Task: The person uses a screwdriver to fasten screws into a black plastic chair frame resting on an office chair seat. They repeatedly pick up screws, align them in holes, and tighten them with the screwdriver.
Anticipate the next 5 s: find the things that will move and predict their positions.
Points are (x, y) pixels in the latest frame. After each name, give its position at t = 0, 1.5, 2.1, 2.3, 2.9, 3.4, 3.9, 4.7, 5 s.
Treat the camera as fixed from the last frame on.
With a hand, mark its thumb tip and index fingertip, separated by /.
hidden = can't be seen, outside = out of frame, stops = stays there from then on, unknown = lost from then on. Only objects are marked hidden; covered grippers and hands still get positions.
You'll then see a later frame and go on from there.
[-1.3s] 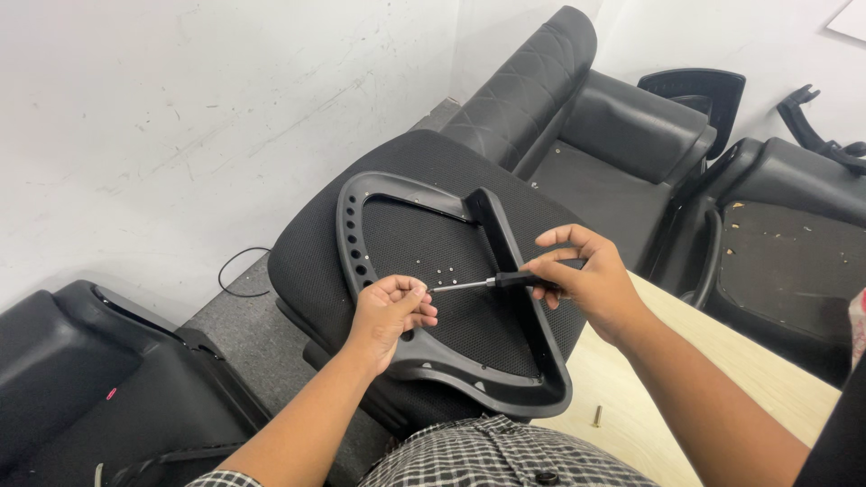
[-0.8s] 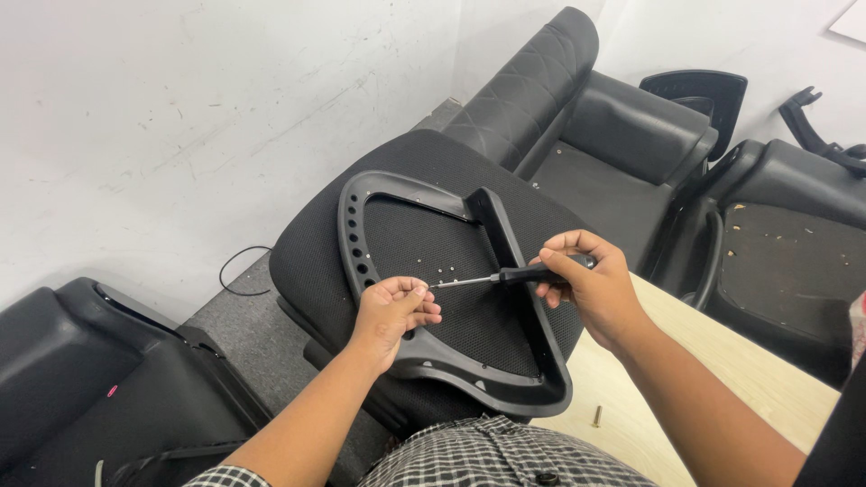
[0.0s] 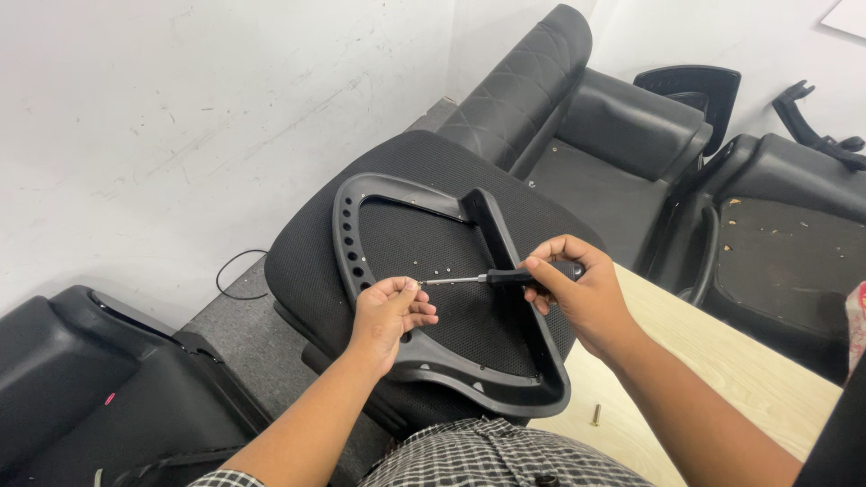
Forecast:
black-handled screwdriver: (501, 276) (504, 290) (507, 296) (507, 294) (516, 285) stops
black plastic chair frame with holes: (363, 277) (363, 277) (363, 277) (363, 277) (363, 277) (363, 277) (383, 300) stops
small metal screw: (422, 283) (428, 298) (434, 309) (434, 307) (435, 285) (439, 285) (443, 283) (438, 287) (441, 280)
left hand: (414, 281)/(421, 289) (423, 295)/(426, 295) (430, 308)/(433, 309) (431, 305)/(433, 308) (438, 300)/(417, 275) (400, 303)/(396, 297) (399, 323)/(385, 333) (383, 328)/(375, 350) (393, 332)/(401, 355)
right hand: (530, 260)/(530, 265) (536, 278)/(539, 275) (540, 278)/(544, 275) (538, 279)/(542, 279) (561, 270)/(550, 286) (573, 272)/(544, 291) (582, 277)/(544, 296) stops

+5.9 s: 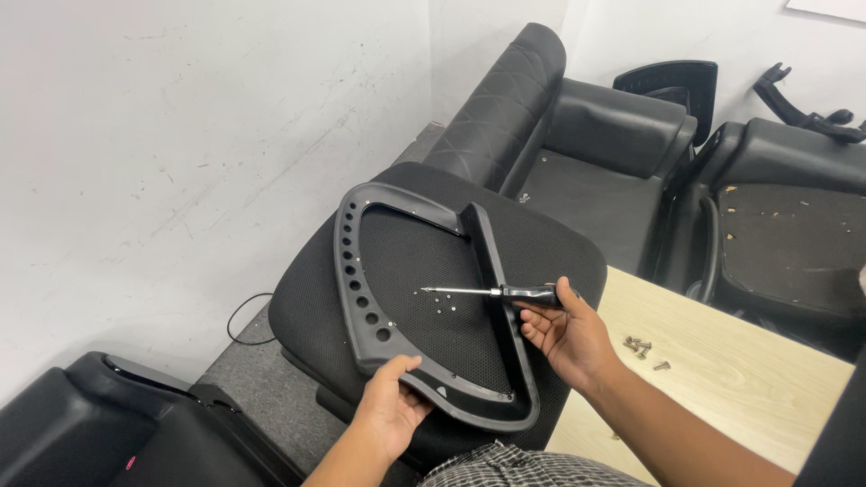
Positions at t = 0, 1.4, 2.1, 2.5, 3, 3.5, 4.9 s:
black-handled screwdriver: (503, 292) (501, 293) (492, 298) (467, 309) (462, 316) (454, 321) (445, 323)
black plastic chair frame with holes: (371, 304) (353, 288) (359, 290) stops
small metal screw: (426, 289) (421, 307) (423, 333) (415, 352) (412, 355) stops
left hand: (414, 353)/(422, 362) (342, 315)/(382, 334) (404, 349)/(416, 347) (378, 314)/(408, 341) (376, 314)/(407, 343) (374, 313)/(405, 340) (401, 345)/(413, 350)
right hand: (563, 277)/(529, 297) (561, 266)/(546, 282) (532, 263)/(527, 270) (477, 289)/(480, 281) (465, 303)/(469, 292) (455, 322)/(460, 303) (440, 327)/(450, 296)

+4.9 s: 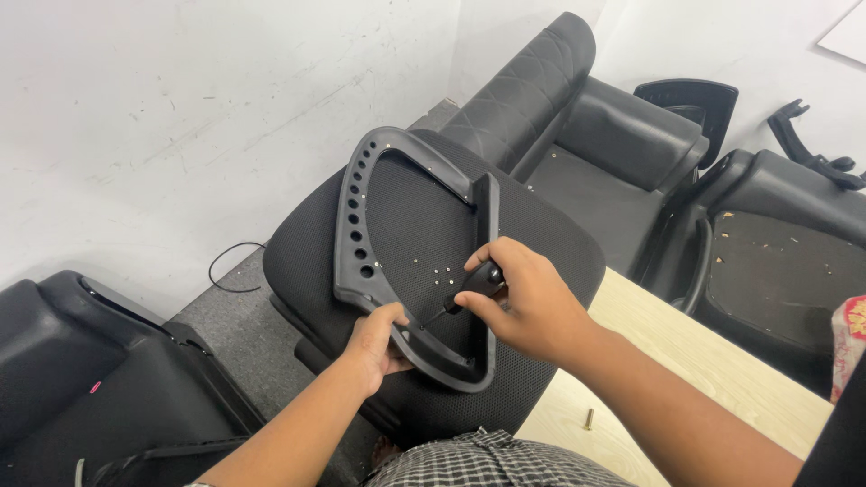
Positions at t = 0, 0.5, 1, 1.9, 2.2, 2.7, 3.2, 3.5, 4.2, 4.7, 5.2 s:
black-handled screwdriver: (463, 295) (438, 303) (424, 304) (423, 302) (422, 307) hidden hidden hidden hidden hidden hidden
left hand: (403, 315)/(414, 323) (396, 307)/(412, 318) (404, 289)/(413, 319) (397, 296)/(420, 325) (399, 295)/(417, 321) (399, 300)/(420, 318) (394, 305)/(421, 317) (397, 307)/(419, 321) (394, 306)/(416, 323) (399, 308)/(420, 328) (401, 313)/(422, 327)
right hand: (457, 299)/(471, 269) (440, 274)/(458, 277) (451, 299)/(444, 285) (436, 282)/(437, 280) (427, 292)/(434, 278) (414, 317)/(400, 304) (421, 323)/(412, 293) (417, 321)/(416, 304) (395, 317)/(400, 301) (420, 313)/(428, 301) (431, 327)/(438, 307)

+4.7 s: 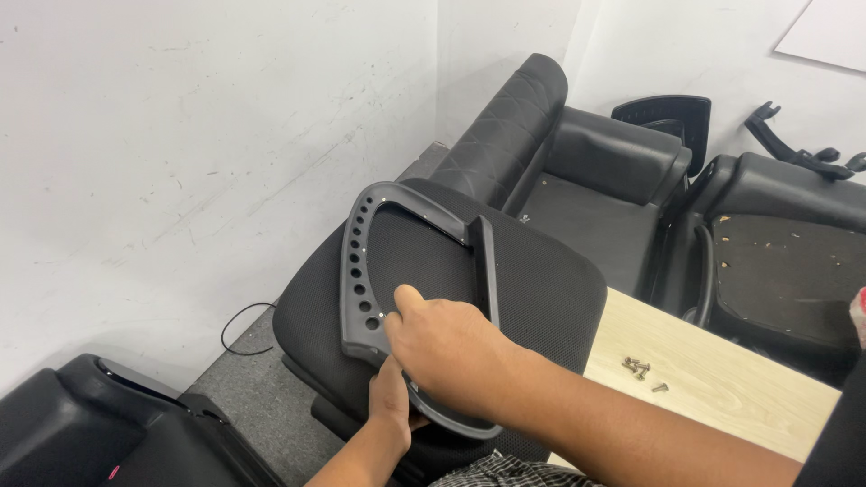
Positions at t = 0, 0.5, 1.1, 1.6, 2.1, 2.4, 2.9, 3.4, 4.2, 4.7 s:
left hand: (402, 349)/(426, 365) (405, 353)/(427, 364) (402, 356)/(425, 370) (389, 345)/(411, 367) (390, 340)/(421, 364) (408, 334)/(435, 344) (404, 349)/(420, 359) (402, 341)/(420, 352) (417, 339)/(427, 360) (418, 342)/(422, 364)
right hand: (419, 355)/(425, 343) (431, 367)/(436, 347) (422, 367)/(434, 357) (416, 370)/(423, 355) (424, 366)/(428, 351) (439, 376)/(433, 356) (431, 373)/(435, 363) (429, 371)/(431, 359) (431, 368)/(432, 358) (432, 362)/(431, 347)

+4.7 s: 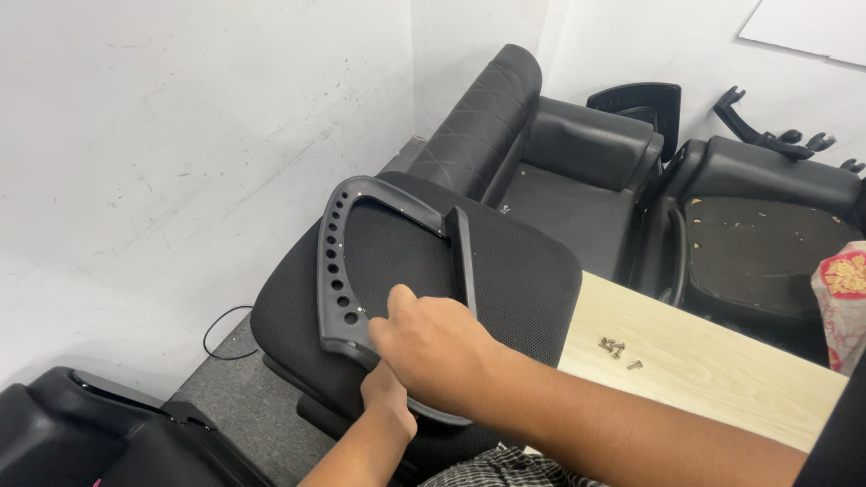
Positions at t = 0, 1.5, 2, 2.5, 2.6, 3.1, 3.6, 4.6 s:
black-handled screwdriver: hidden hidden hidden hidden hidden hidden (455, 311) (445, 334)
left hand: (400, 338)/(405, 360) (395, 346)/(412, 370) (400, 352)/(410, 367) (402, 349)/(413, 370) (402, 349)/(412, 372) (402, 357)/(413, 373) (398, 359)/(413, 365) (378, 340)/(407, 362)
right hand: (410, 357)/(408, 341) (397, 366)/(404, 351) (398, 371)/(408, 352) (399, 357)/(409, 346) (397, 359)/(406, 346) (390, 364)/(391, 342) (471, 293)/(472, 281) (461, 326)/(465, 311)

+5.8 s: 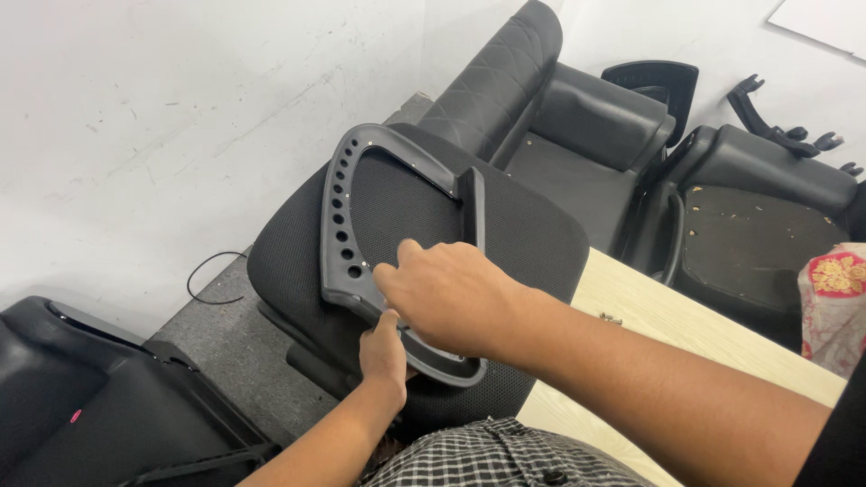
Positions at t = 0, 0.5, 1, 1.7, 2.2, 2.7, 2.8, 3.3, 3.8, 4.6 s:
left hand: (391, 308)/(410, 322) (403, 310)/(417, 326) (398, 309)/(417, 326) (410, 316)/(424, 338) (405, 311)/(426, 331) (403, 318)/(423, 332) (404, 317)/(422, 333) (401, 324)/(416, 341) (406, 325)/(414, 336) (404, 323)/(421, 330)
right hand: (409, 312)/(419, 294) (390, 322)/(392, 305) (395, 331)/(399, 307) (413, 355)/(415, 319) (417, 337)/(428, 310) (429, 320)/(436, 302) (434, 323)/(437, 303) (421, 337)/(427, 314) (409, 344)/(413, 317) (402, 329)/(408, 311)

